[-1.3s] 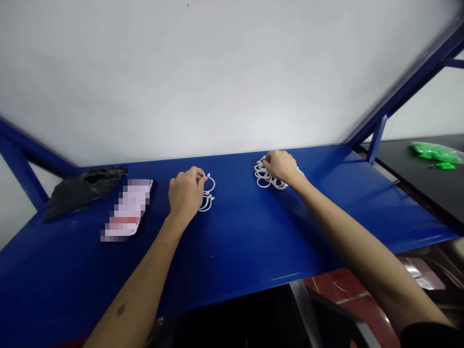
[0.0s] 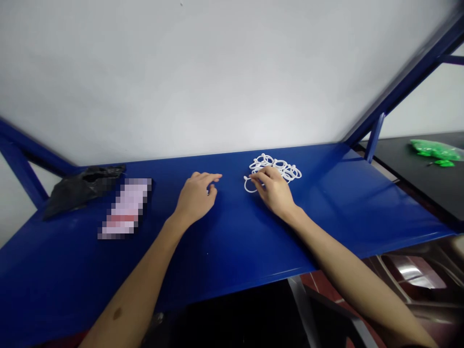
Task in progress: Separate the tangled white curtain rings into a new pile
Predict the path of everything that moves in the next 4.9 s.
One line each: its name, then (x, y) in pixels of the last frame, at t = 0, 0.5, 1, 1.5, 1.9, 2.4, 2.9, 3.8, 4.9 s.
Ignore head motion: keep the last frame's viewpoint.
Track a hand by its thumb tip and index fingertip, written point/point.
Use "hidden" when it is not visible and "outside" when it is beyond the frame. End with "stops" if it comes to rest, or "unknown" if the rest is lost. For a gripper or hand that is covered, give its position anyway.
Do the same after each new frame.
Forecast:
white curtain ring: hidden (204, 197) (233, 195) (241, 190) (235, 197) (243, 188) (259, 182) hidden hidden
white curtain ring: (197, 199) (197, 199) (197, 199) (197, 199) (197, 199) (203, 193) (207, 189) (235, 195) (259, 183)
left hand: (216, 185)/(224, 178) (203, 190)/(208, 189) (227, 189)/(228, 184) (211, 184)/(210, 186) (232, 188)/(236, 193) (230, 188)/(232, 186) (201, 186)/(201, 184) (232, 189)/(233, 192) (225, 188)/(219, 180)
right hand: (252, 179)/(247, 180) (260, 175)/(257, 175) (238, 196)/(240, 188) (246, 185)/(244, 183) (240, 193)/(241, 197) (246, 185)/(243, 189) (260, 169)/(259, 169) (241, 193)/(241, 198) (248, 186)/(247, 175)

